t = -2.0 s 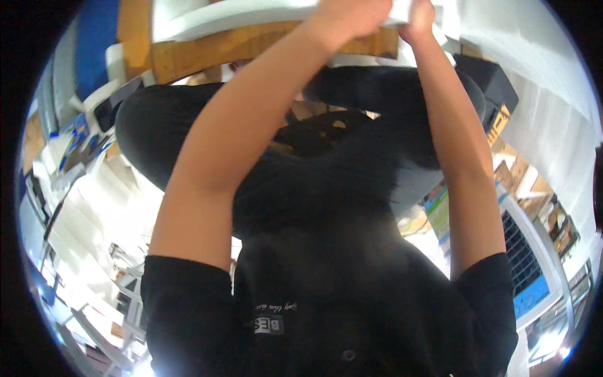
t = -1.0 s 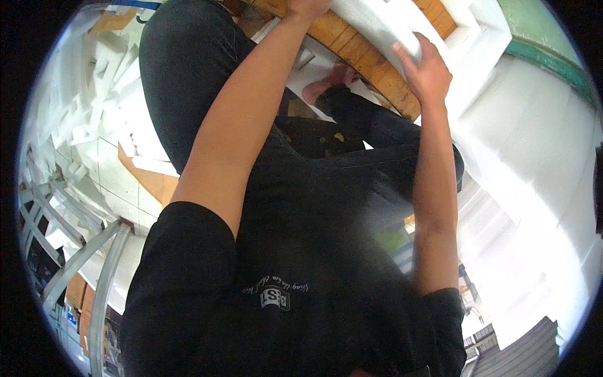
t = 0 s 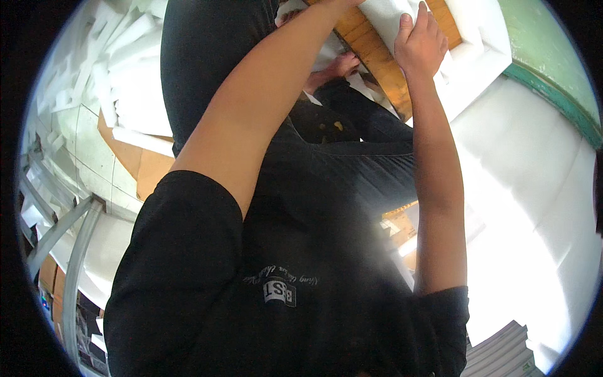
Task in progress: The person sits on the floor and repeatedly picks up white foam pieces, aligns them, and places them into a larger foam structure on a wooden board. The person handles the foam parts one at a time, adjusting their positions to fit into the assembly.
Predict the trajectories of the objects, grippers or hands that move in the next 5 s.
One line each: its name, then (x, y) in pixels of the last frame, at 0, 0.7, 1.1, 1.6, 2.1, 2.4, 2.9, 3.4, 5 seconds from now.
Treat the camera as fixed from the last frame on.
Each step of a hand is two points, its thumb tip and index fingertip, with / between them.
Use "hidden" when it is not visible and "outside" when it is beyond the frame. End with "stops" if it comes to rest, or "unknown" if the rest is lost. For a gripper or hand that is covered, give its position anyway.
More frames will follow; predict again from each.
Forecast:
white foam frame assembly with raised walls: (448, 38) (444, 11) (442, 15) (445, 14) (448, 25) (432, 16) (447, 29) (443, 28) (461, 33)
right hand: (407, 15)/(426, 3) (388, 11)/(411, 7) (381, 12)/(404, 13) (384, 10)/(406, 10) (373, 2)/outside (364, 2)/outside (438, 85)/(446, 110) (435, 85)/(439, 96) (437, 89)/(433, 102)

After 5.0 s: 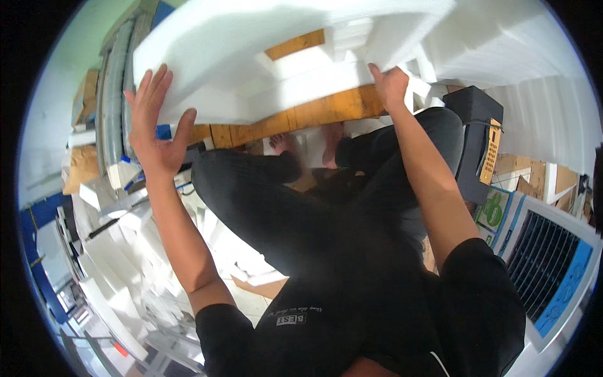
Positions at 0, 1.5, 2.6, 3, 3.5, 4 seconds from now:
white foam frame assembly with raised walls: (287, 52) (290, 32) (266, 41) (274, 31) (270, 25) (273, 31)
left hand: (186, 106)/(172, 70) (184, 15)/outside (164, 11)/outside (158, 6)/(169, 6) (177, 10)/(176, 17) (178, 11)/(177, 16)
right hand: (372, 64)/(389, 71) outside outside stops

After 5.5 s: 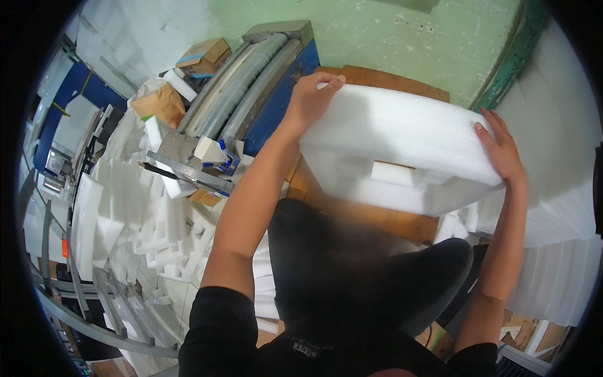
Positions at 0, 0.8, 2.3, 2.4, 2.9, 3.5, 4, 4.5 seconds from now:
white foam frame assembly with raised walls: (396, 151) (391, 154) (359, 174) (352, 182) (347, 182) (414, 177) (453, 171) (308, 74)
left hand: (343, 80)/(339, 84) (341, 79)/(331, 71) (327, 122)/(305, 77) (329, 119)/(307, 77) (336, 111)/(322, 76) (379, 77)/(379, 81) (441, 81)/(402, 48) (118, 117)/(140, 92)
right hand: (479, 125)/(485, 109) (478, 125)/(484, 109) (484, 127)/(493, 111) (484, 127)/(493, 112) (489, 123)/(497, 110) (386, 231)/(388, 230) (388, 183)/(374, 177) (392, 174)/(415, 142)

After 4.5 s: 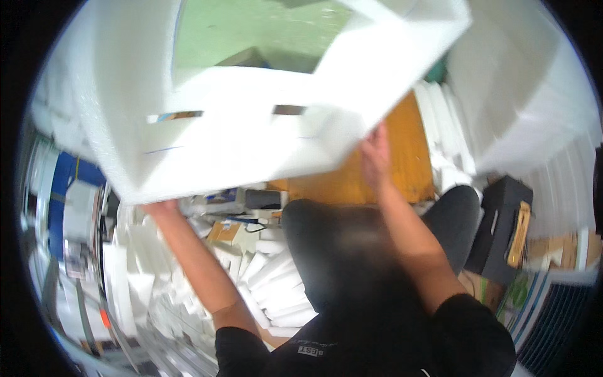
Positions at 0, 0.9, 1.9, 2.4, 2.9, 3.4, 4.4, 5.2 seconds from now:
white foam frame assembly with raised walls: (254, 94) (153, 347) outside hidden hidden hidden hidden hidden
stack of white foam panels with cutouts: (126, 285) (126, 285) (126, 285) (126, 285) (126, 285) (126, 285) (113, 276) (160, 131)
left hand: (124, 176)/(135, 153) (208, 358)/(190, 314) (179, 369)/(171, 369) (253, 301)/(235, 298) (285, 275)/(272, 270) (186, 285)/(194, 285) (125, 278)/(128, 275) (202, 172)/(197, 162)
right hand: (355, 145)/(369, 112) (242, 356)/(201, 316) (286, 312)/(268, 300) (316, 275)/(303, 259) (409, 205)/(410, 190) (419, 212)/(418, 198) (389, 227)/(385, 210) (415, 213)/(415, 194)

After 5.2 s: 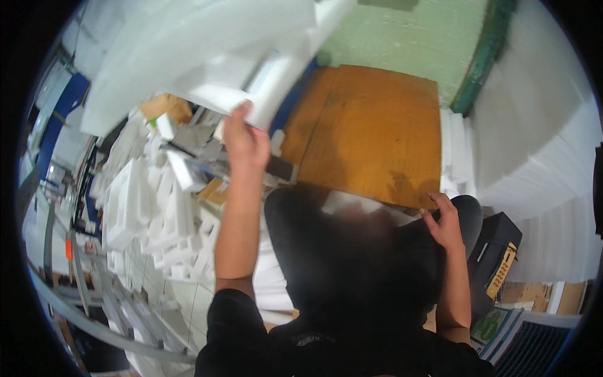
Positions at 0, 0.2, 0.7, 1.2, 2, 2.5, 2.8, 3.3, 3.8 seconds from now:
stack of white foam panels with cutouts: (217, 52) (318, 59) (401, 147) (405, 127) (405, 157) (401, 136) (398, 140) stops
left hand: (244, 106)/(240, 97) (355, 135)/(340, 117) (398, 233)/(387, 228) (332, 113)/(318, 107) (330, 132)/(332, 135) (319, 144)/(331, 149) (315, 144)/(327, 148) (321, 141)/(332, 149) (317, 142)/(324, 141)
right hand: (425, 211)/(429, 194) (450, 204)/(455, 188) (461, 185)/(460, 184) (458, 171)/(461, 170) (457, 208)/(445, 208) (462, 166)/(444, 167) (458, 167)/(444, 167) (459, 168)/(444, 171) (462, 168)/(451, 169)

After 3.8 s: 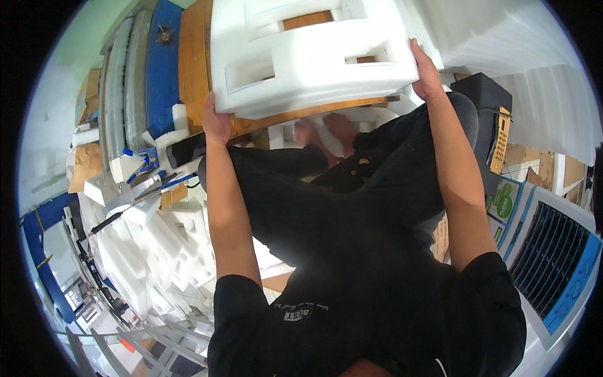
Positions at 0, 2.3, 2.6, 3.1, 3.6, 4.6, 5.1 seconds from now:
stack of white foam panels with cutouts: (309, 36) (291, 38) (281, 41) (287, 45) stops
long white foam strip: hidden (408, 8) (408, 8) (408, 8) (400, 5) outside (264, 3)
left hand: (210, 95)/(219, 85) (214, 112)/(228, 104) (206, 120)/(219, 112) (191, 140)/(189, 133) (224, 172)/(209, 159) (231, 164)/(217, 153) (226, 131)/(205, 117)
right hand: (414, 37)/(398, 39) (392, 43)/(372, 50) (375, 42)/(357, 52) (403, 16)/(402, 21) (398, 38)/(410, 40) outside outside

